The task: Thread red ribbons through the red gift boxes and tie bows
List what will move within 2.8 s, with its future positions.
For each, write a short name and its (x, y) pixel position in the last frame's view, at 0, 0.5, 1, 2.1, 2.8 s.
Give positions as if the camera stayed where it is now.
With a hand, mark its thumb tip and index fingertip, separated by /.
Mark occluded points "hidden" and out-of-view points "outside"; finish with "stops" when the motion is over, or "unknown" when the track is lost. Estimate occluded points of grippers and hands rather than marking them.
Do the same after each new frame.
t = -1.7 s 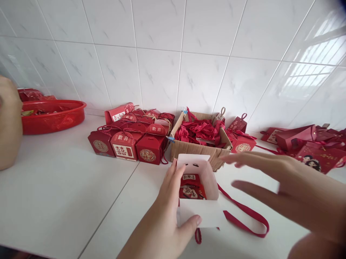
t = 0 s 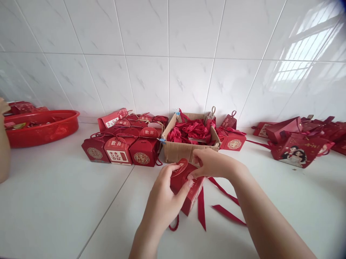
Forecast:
red gift box with cord handle: (187, 185) (164, 177) (161, 180) (178, 182) (180, 183)
long red ribbon: (231, 199) (202, 210) (220, 209) (233, 202) (224, 201)
left hand: (187, 177)/(184, 167) (159, 168)/(153, 158) (150, 171)/(149, 160) (171, 172)/(173, 161) (174, 172)/(177, 167)
right hand: (190, 177)/(199, 165) (202, 212)/(199, 196) (188, 181)/(191, 178) (197, 164)/(198, 164) (190, 169)/(190, 169)

